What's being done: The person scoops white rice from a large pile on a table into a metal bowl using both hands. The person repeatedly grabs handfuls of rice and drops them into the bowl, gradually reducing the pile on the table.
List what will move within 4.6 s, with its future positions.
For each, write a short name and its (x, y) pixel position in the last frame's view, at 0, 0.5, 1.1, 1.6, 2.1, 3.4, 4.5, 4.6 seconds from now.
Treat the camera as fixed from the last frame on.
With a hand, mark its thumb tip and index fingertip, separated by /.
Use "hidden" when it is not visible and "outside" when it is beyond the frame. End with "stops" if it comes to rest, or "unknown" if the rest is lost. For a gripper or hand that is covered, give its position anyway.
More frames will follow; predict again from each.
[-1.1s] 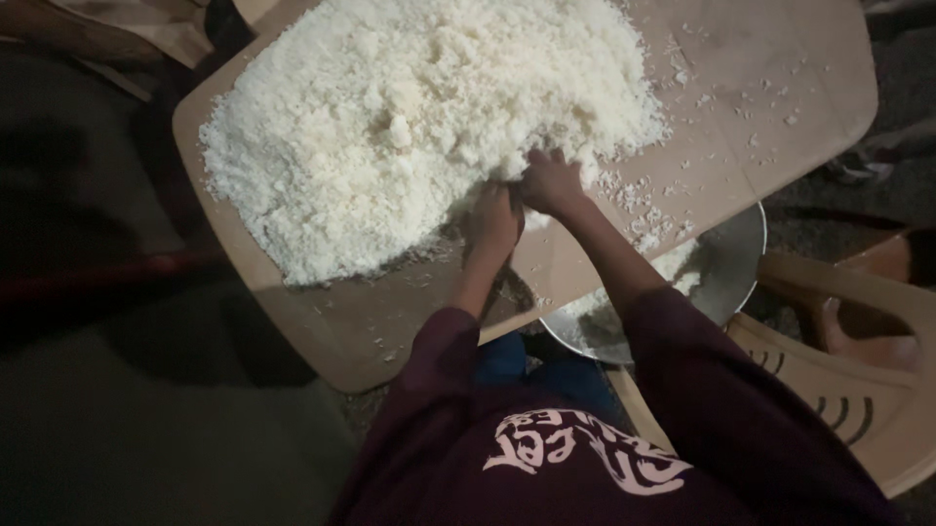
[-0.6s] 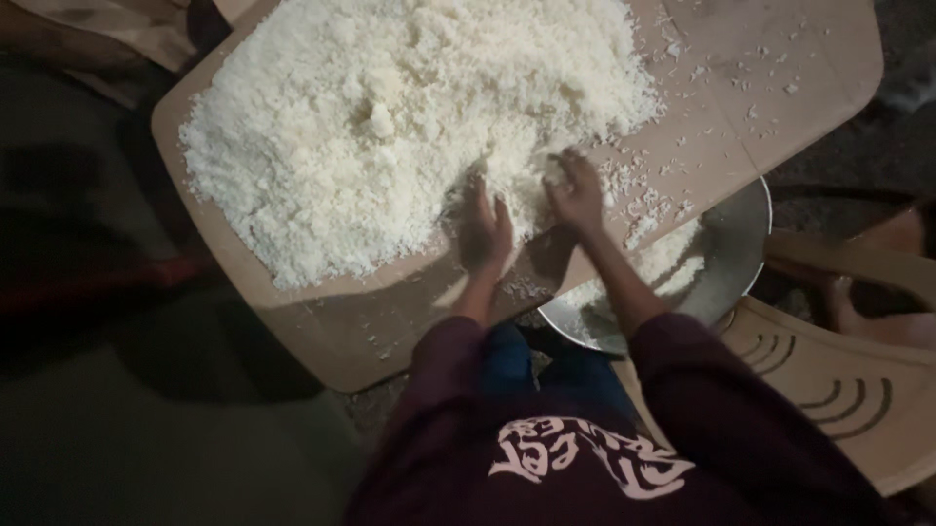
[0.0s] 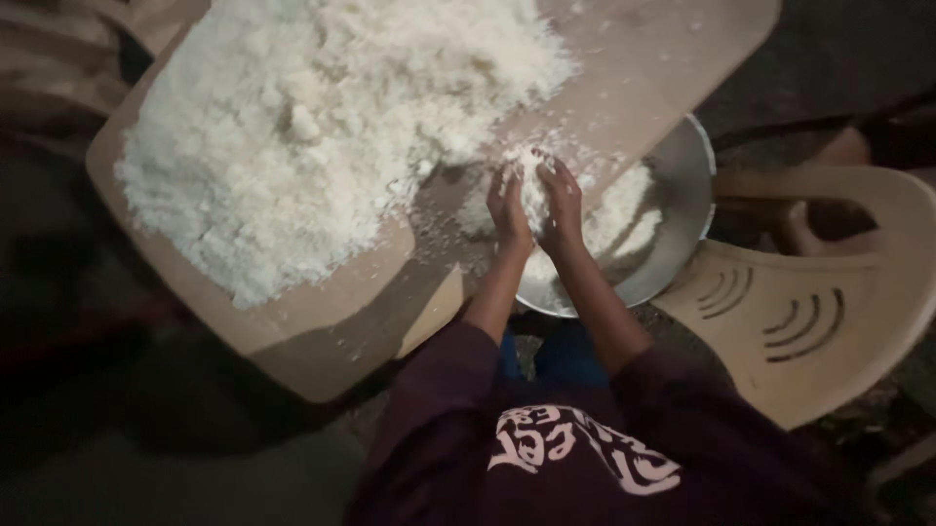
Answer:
large handful of white rice: (532, 183) (664, 194) (660, 202) (655, 196) (648, 187) (656, 178) hidden hidden
small clump of white rice: (477, 213) (477, 213) (477, 213) (477, 213) (477, 213) (477, 213) (464, 226) (438, 240)
left hand: (516, 175)/(514, 163) (649, 195)/(636, 184) (645, 193)/(624, 185) (644, 188)/(627, 192) (641, 189)/(617, 182) (629, 203)/(623, 182) (444, 250)/(417, 230) (442, 248)/(415, 230)
right hand: (544, 173)/(535, 159) (682, 198)/(672, 189) (670, 204)/(663, 197) (675, 190)/(667, 204) (663, 193)/(656, 191) (680, 184)/(679, 188) (474, 239)/(474, 196) (464, 274)/(450, 238)

